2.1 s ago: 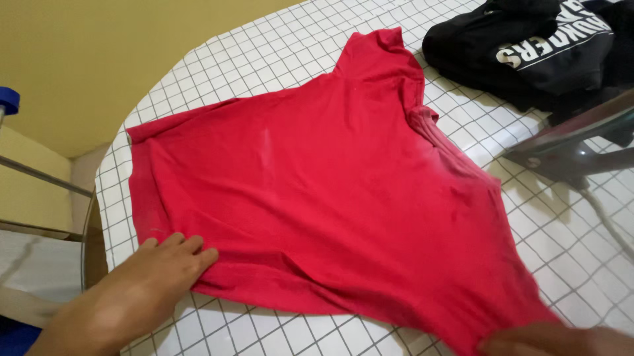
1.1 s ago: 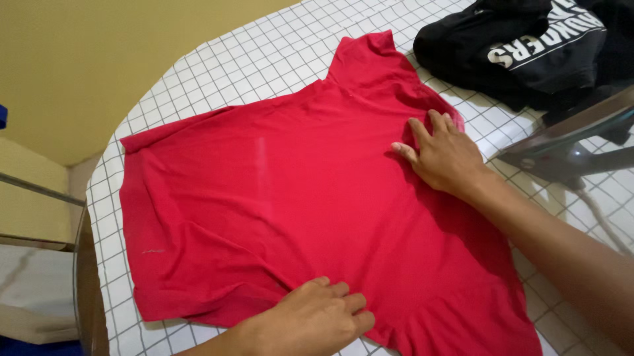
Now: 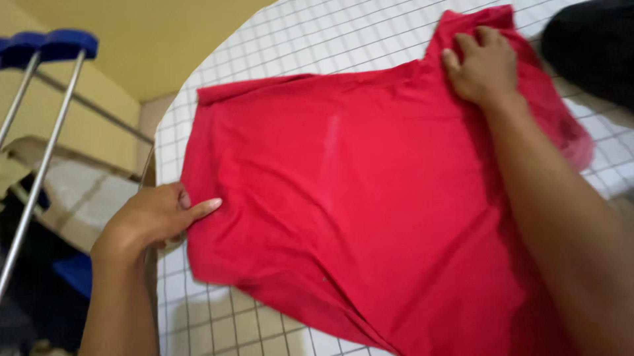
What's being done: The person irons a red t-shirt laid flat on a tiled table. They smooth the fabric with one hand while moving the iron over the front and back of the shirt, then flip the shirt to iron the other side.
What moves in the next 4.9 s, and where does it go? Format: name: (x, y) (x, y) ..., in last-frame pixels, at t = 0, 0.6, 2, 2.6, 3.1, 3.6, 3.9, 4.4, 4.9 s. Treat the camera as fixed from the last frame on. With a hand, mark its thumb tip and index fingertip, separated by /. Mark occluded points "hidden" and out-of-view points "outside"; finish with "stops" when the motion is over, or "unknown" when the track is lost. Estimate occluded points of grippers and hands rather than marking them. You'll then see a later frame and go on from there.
red t-shirt: (369, 203) (376, 203) (370, 198) (364, 194) (365, 198) (361, 203) (361, 206) (352, 193) (348, 199)
left hand: (217, 204)/(183, 214) (213, 261)/(208, 178) (261, 97)/(243, 101) (266, 101)/(250, 85) (249, 116)/(235, 96) (251, 130)/(229, 105) (263, 117)/(249, 93) (384, 109)/(370, 76) (391, 119)/(387, 103)
right hand: (447, 53)/(460, 34) (432, 66)/(443, 40) (419, 76)/(418, 69) (420, 72)/(418, 64) (415, 75)/(417, 66) (435, 63)/(442, 39) (427, 67)/(446, 39) (417, 73)/(437, 36) (418, 42)/(438, 23)

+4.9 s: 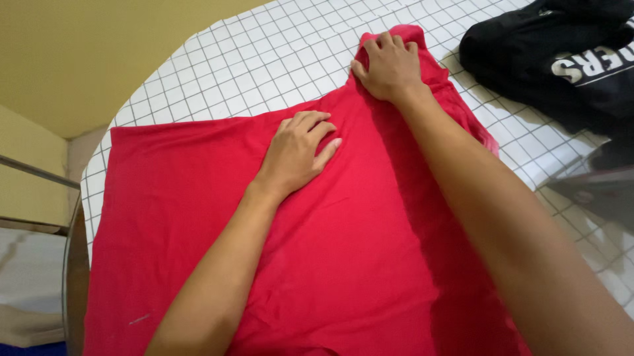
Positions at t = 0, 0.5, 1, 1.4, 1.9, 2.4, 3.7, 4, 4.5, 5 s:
gray corded clothes iron: (599, 188) (599, 188) (599, 188) (599, 188) (599, 188) (599, 188) (599, 188) (599, 188) (599, 188) outside
left hand: (338, 143)/(333, 128) (347, 148)/(335, 117) (352, 149)/(340, 117) (406, 221)/(404, 206) outside outside (363, 153)/(352, 116) (361, 154)/(352, 121) (362, 158)/(357, 127) (362, 158)/(357, 127)
right hand: (354, 65)/(369, 46) (364, 57)/(380, 35) (363, 104)/(369, 60) (425, 232)/(424, 179) (446, 201)/(459, 167) (420, 169)/(426, 130) outside/(423, 285) (449, 352)/(438, 283) outside outside

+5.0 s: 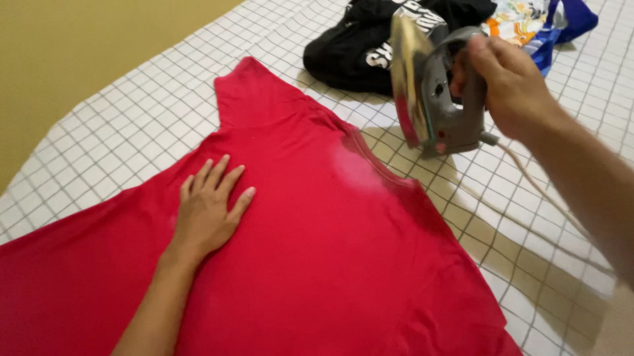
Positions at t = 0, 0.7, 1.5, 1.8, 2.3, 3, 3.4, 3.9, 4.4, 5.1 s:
gray corded clothes iron: (441, 91) (321, 195) (325, 188) (330, 175) (331, 170) stops
left hand: (252, 192)/(240, 166) (246, 199)/(234, 174) (244, 203)/(234, 177) (243, 202)/(233, 176) (244, 202)/(233, 176) (244, 202)/(233, 177) (244, 203)/(233, 177) (243, 203)/(233, 178) (237, 204)/(217, 177) (232, 199)/(212, 174)
right hand: (475, 40)/(460, 67) (292, 150)/(293, 155) (299, 151)/(295, 135) (308, 133)/(311, 121) (310, 125)/(321, 113) (308, 133)/(310, 106) (308, 141)/(302, 113) (307, 134)/(314, 120) (310, 127)/(320, 116) (306, 135)/(313, 119)

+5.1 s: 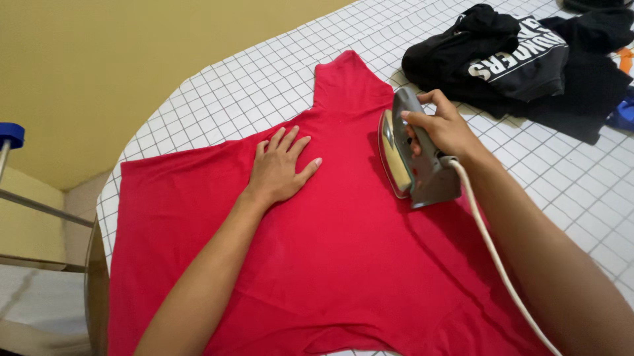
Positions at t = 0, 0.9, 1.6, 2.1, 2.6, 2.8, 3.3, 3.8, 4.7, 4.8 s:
gray corded clothes iron: (416, 153) (415, 158) (417, 158) (417, 160) (418, 164) (419, 166) (418, 168) (417, 168) (421, 178) (422, 178)
left hand: (319, 162)/(305, 137) (320, 163)/(306, 137) (319, 161)/(306, 135) (326, 162)/(328, 141) (330, 165)/(327, 146) (332, 164)/(330, 147) (335, 169)/(335, 159) (343, 175)/(335, 152) stops
right hand: (404, 114)/(413, 101) (403, 120)/(406, 110) (406, 117)/(415, 94) (408, 119)/(414, 97) (410, 125)/(416, 101) (406, 127)/(407, 104) (404, 132)/(405, 103) (402, 134)/(398, 100) (407, 151)/(392, 109) (405, 150)/(396, 109)

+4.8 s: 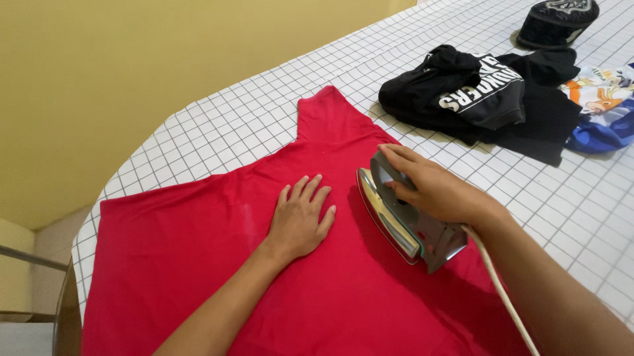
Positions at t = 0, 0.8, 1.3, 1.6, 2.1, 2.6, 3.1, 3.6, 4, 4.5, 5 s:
gray corded clothes iron: (408, 214) (409, 217) (410, 219) (412, 221) (414, 223) (414, 227) (410, 227) (408, 232) (419, 238) stops
left hand: (332, 210)/(325, 187) (332, 209)/(325, 186) (332, 210)/(326, 186) (333, 210)/(325, 187) (333, 209)/(326, 185) (334, 210)/(326, 187) (334, 209)/(327, 185) (334, 208)/(327, 185) (333, 209)/(327, 185) (339, 214)/(340, 193) (337, 215)/(338, 200)
right hand: (390, 188)/(379, 149) (390, 181)/(387, 156) (390, 179)/(385, 152) (385, 183)/(381, 159) (386, 187)/(378, 161) (390, 185)/(384, 159) (388, 186)/(382, 159) (385, 192)/(377, 164) (393, 191)/(392, 168) stops

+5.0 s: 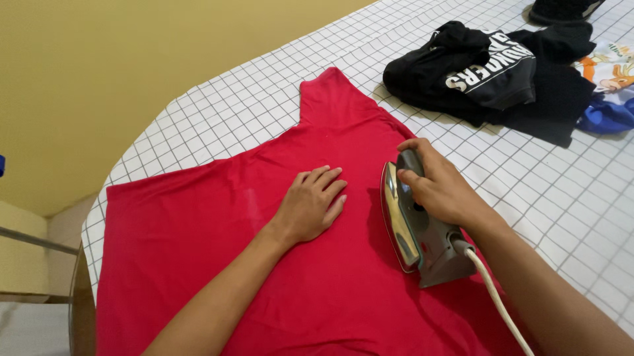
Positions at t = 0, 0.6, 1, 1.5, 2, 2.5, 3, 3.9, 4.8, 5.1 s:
gray corded clothes iron: (422, 220) (425, 221) (430, 223) (427, 218) (428, 225) (451, 241) (460, 240) (462, 243) (458, 263) (439, 282)
right hand: (401, 172)/(402, 150) (394, 178)/(392, 161) (396, 185)/(388, 162) (398, 181)/(394, 161) (401, 185)/(390, 164) (418, 198)/(412, 180) (426, 197)/(420, 176) (429, 194)/(426, 175) (425, 213)/(416, 190) (406, 235)/(394, 206)

